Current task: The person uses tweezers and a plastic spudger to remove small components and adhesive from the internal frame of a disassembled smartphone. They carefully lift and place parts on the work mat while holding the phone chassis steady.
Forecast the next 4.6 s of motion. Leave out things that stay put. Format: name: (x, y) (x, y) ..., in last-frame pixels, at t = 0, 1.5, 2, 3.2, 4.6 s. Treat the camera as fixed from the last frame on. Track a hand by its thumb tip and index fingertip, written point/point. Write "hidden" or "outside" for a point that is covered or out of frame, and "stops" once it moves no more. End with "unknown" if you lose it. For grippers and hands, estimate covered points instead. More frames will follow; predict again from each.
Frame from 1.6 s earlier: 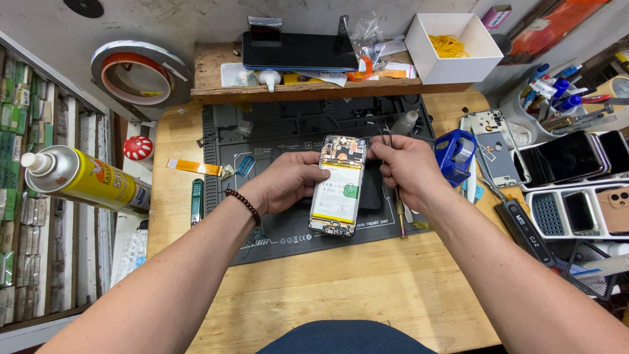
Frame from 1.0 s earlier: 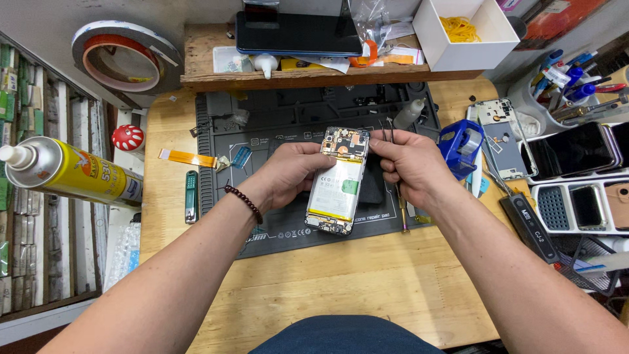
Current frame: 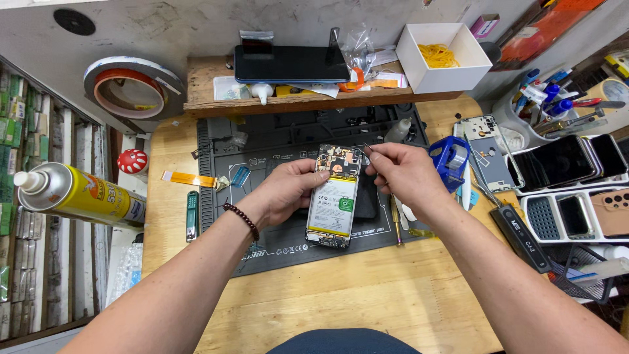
opened smartphone chassis with battery: (333, 197) (333, 197) (333, 200) (332, 200) (318, 186)
phone motherboard with copper patches: (339, 160) (340, 162) (342, 164) (341, 164) (346, 183)
black curved tweezers: (385, 160) (391, 159) (392, 157) (366, 147) hidden
left hand: (327, 173)/(334, 173) (329, 174)/(336, 173) (330, 176)/(336, 175) (330, 175)/(336, 174) (329, 227)/(321, 157)
right hand: (370, 154)/(363, 154) (384, 166)/(374, 156) (384, 165)/(376, 155) (350, 155)/(347, 140) (413, 206)/(417, 196)

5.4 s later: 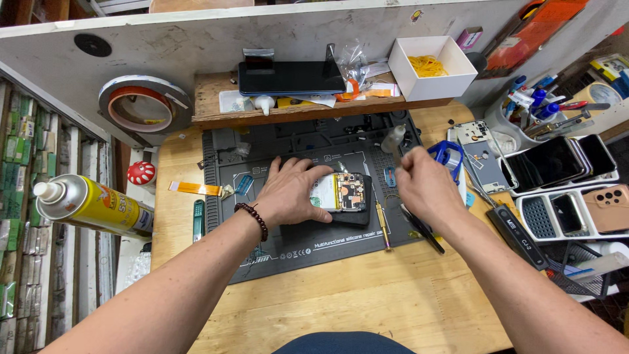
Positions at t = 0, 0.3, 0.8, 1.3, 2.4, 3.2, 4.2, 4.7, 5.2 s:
flat metal pry tool: (398, 157) (391, 142) (380, 150) (381, 153) (381, 156) (383, 148) (378, 150) (380, 153) (399, 163)
left hand: (328, 226)/(330, 171) (330, 225)/(335, 172) (337, 223)/(334, 173) (337, 224)/(334, 174) (336, 225)/(334, 174) (336, 226)/(334, 174) (343, 223)/(342, 176) (347, 224)/(348, 177) (349, 225)/(349, 179)
right hand: (400, 172)/(407, 167) (372, 156)/(370, 153) (366, 160)/(364, 156) (365, 162)/(363, 159) (362, 168)/(361, 164) (362, 163)/(360, 162) (358, 162)/(358, 162) (359, 164)/(359, 167) (377, 169)/(375, 168)

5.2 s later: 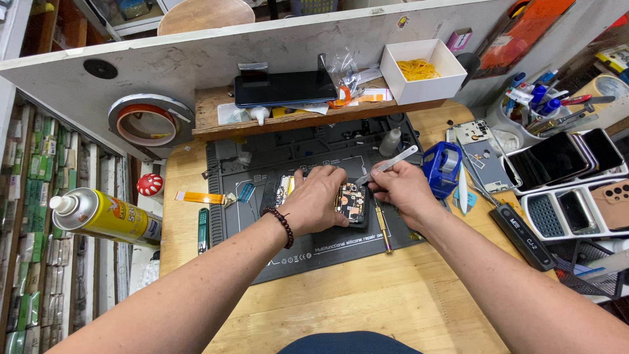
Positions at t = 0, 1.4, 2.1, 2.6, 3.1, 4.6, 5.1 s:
opened smartphone chassis with battery: (320, 198) (320, 198) (315, 211) (289, 234) stops
phone motherboard with copper patches: (351, 202) (350, 197) (361, 169) (339, 189) (323, 198) (325, 199) (329, 201)
flat metal pry tool: (387, 164) (378, 178) (398, 150) (380, 161) (390, 182) (378, 181) (379, 179)
left hand: (346, 227)/(345, 182) (323, 224)/(315, 183) (330, 181)/(325, 190) (311, 184)/(336, 178) (328, 232)/(288, 151) (332, 232)/(297, 189) (334, 231)/(311, 187)
right hand: (374, 172)/(373, 171) (362, 194)/(365, 193) (379, 169)/(381, 166) (358, 184)/(359, 179) (368, 202)/(360, 196) (346, 209)/(351, 197) (360, 203)/(356, 191)

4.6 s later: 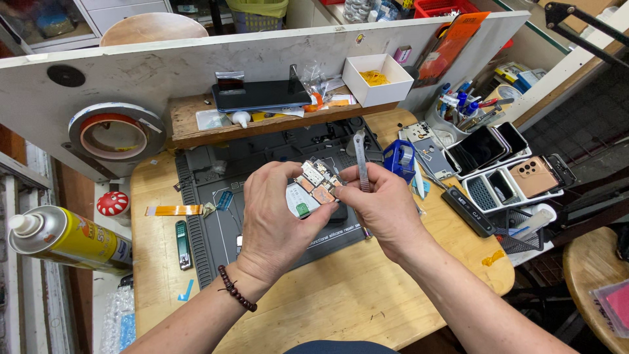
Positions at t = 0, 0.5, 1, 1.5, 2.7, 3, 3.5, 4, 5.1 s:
phone motherboard with copper patches: (319, 182) (323, 183) (326, 188) (328, 191) (326, 191) (327, 194) (319, 186) (296, 171) (314, 172)
flat metal pry tool: (362, 163) (361, 162) (364, 168) (364, 169) (366, 172) (365, 173) (359, 159) (348, 144) (351, 146)
left hand: (330, 209)/(299, 172) (332, 207)/(309, 170) (334, 213)/(316, 177) (335, 214)/(318, 184) (334, 218)/(321, 183) (336, 219)/(319, 191) (334, 217)/(295, 165) (264, 172)/(298, 176) (284, 181)/(307, 183)
right hand: (338, 189)/(339, 181) (349, 183)/(342, 176) (350, 191)/(343, 183) (350, 191)/(343, 184) (354, 194)/(346, 187) (353, 194)/(345, 188) (351, 183)/(343, 180) (338, 161)/(330, 164) (341, 161)/(334, 167)

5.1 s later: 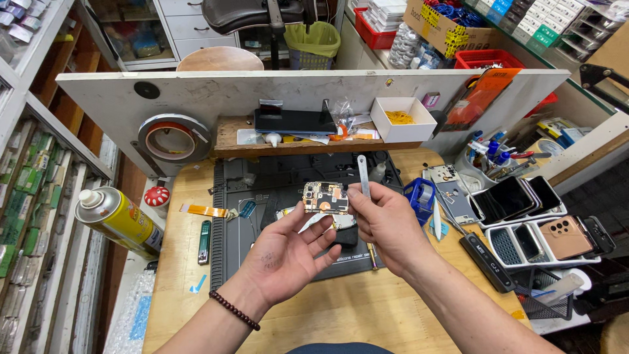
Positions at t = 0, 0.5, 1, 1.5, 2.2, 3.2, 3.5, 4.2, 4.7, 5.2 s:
flat metal pry tool: (365, 179) (367, 182) (366, 186) (365, 188) (356, 191) (366, 191) stops
left hand: (298, 201)/(319, 207) (303, 206)/(319, 211) (301, 205)/(312, 210) (303, 204)/(315, 208) (317, 211)/(314, 212) (315, 211)/(322, 211) (320, 215)/(326, 210) (308, 212)/(314, 206) (306, 212)/(313, 215) (307, 216)/(314, 220)
right hand: (353, 192)/(346, 196) (357, 193)/(351, 202) (356, 197)/(351, 208) (353, 201)/(346, 204) (343, 206)/(338, 209) (354, 203)/(348, 205) (355, 201)/(349, 204) (356, 203)/(350, 204) stops

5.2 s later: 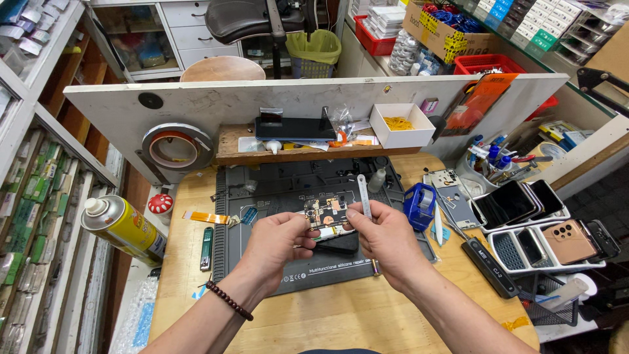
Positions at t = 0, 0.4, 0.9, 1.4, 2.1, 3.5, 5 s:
opened smartphone chassis with battery: (320, 233) (320, 233) (320, 233) (320, 233) (320, 233) (318, 208) (516, 211)
phone motherboard with copper patches: (327, 211) (327, 211) (330, 218) (338, 222) (279, 218) hidden hidden
flat metal pry tool: (365, 198) (365, 197) (357, 199) (349, 193) (390, 212) (389, 236) (395, 194)
left hand: (307, 223)/(314, 226) (307, 222)/(310, 227) (311, 225)/(313, 229) (322, 231)/(326, 235) (264, 229)/(267, 232) (312, 240)/(304, 215) (351, 204)/(355, 200)
right hand: (352, 212)/(346, 214) (351, 212)/(346, 214) (344, 217)/(342, 207) (336, 222)/(335, 200) (378, 223)/(375, 222) (388, 240)/(373, 249) (379, 206)/(364, 202)

